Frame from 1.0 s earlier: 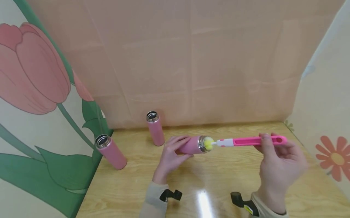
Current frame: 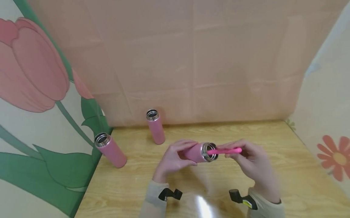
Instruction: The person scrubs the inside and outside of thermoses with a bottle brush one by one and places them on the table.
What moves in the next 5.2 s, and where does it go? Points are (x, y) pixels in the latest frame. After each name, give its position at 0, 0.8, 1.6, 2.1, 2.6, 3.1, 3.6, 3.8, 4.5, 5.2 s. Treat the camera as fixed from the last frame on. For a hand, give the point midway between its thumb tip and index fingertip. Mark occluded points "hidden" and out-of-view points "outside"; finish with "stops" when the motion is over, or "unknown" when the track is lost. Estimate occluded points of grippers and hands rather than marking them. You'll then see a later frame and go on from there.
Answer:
pink thermos: (196, 153) (194, 146) (196, 151) (193, 147) (192, 145) (188, 145) (191, 148) (190, 147) (190, 147) (186, 149)
pink bottle brush with yellow sponge: (218, 151) (217, 140) (230, 144) (234, 141) (233, 140) (222, 144) (214, 145) (215, 142) (227, 140) (235, 143)
left hand: (204, 155) (201, 147) (202, 153) (199, 149) (199, 147) (195, 147) (198, 149) (198, 149) (197, 148) (193, 150)
right hand: (233, 152) (233, 134) (264, 135) (272, 133) (271, 135) (251, 142) (229, 142) (232, 136) (263, 130) (278, 135)

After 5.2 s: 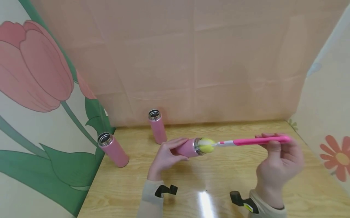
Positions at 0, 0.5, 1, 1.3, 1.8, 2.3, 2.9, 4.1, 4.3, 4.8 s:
pink thermos: (188, 148) (186, 147) (180, 142) (187, 145) (185, 146) (187, 145) (186, 143) (179, 138) stops
pink bottle brush with yellow sponge: (236, 142) (243, 145) (268, 132) (252, 132) (242, 135) (242, 131) (244, 130) (246, 140) stops
left hand: (195, 149) (193, 149) (188, 144) (193, 146) (193, 146) (194, 145) (193, 145) (187, 140) stops
right hand: (279, 135) (292, 138) (331, 138) (305, 131) (287, 127) (286, 128) (288, 129) (292, 132) stops

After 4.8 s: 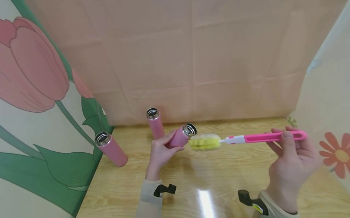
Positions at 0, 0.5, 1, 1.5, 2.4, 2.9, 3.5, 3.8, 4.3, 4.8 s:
pink thermos: (179, 137) (181, 140) (183, 140) (185, 146) (184, 144) (180, 141) (181, 142) (185, 145) (189, 149) (188, 147)
pink bottle brush with yellow sponge: (244, 139) (242, 137) (245, 128) (237, 123) (226, 134) (223, 145) (224, 141) (228, 132) (231, 125) (232, 125)
left hand: (186, 139) (190, 141) (191, 140) (188, 136) (184, 133) (180, 132) (182, 132) (186, 134) (191, 136) (193, 137)
right hand: (291, 128) (289, 127) (295, 127) (278, 125) (261, 123) (253, 126) (255, 126) (263, 124) (270, 123) (271, 124)

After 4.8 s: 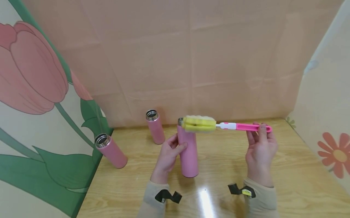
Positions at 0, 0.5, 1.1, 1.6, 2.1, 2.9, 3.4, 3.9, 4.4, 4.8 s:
pink thermos: (188, 148) (187, 147) (182, 143) (182, 143) (189, 149) (192, 151) (191, 149) (188, 147) (185, 143) (184, 142)
pink bottle brush with yellow sponge: (230, 126) (227, 132) (223, 146) (223, 146) (228, 132) (232, 126) (231, 126) (228, 135) (224, 149) (224, 145)
left hand: (192, 138) (189, 136) (184, 134) (184, 135) (191, 137) (197, 142) (193, 139) (188, 137) (186, 135) (186, 135)
right hand: (268, 124) (262, 125) (251, 127) (250, 128) (262, 124) (271, 124) (271, 124) (263, 124) (252, 128) (252, 127)

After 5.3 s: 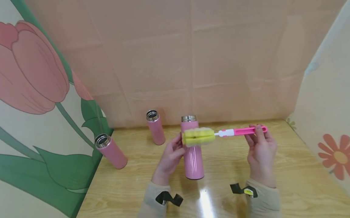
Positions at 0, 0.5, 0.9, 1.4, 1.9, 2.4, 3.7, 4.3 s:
pink thermos: (192, 148) (193, 152) (192, 150) (193, 149) (190, 147) (186, 143) (185, 143) (188, 146)
pink bottle brush with yellow sponge: (228, 133) (233, 128) (233, 128) (233, 130) (229, 134) (226, 141) (227, 146) (228, 135)
left hand: (194, 140) (200, 141) (197, 141) (195, 140) (192, 137) (187, 135) (187, 135) (191, 139)
right hand: (263, 125) (272, 125) (273, 125) (272, 125) (266, 125) (259, 126) (257, 127) (264, 125)

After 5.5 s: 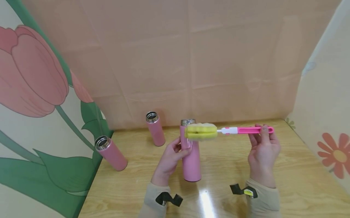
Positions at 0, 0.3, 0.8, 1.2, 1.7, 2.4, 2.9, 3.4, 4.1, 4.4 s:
pink thermos: (190, 150) (191, 150) (189, 146) (184, 142) (183, 142) (189, 147) (192, 149) (191, 149) (192, 153) (192, 152)
pink bottle brush with yellow sponge: (231, 130) (234, 128) (228, 133) (225, 144) (226, 149) (228, 137) (230, 131) (229, 129) stops
left hand: (196, 142) (195, 141) (191, 137) (187, 135) (186, 135) (193, 142) (196, 142) stops
right hand: (270, 125) (273, 125) (264, 125) (254, 127) (251, 128) (260, 126) (267, 125) stops

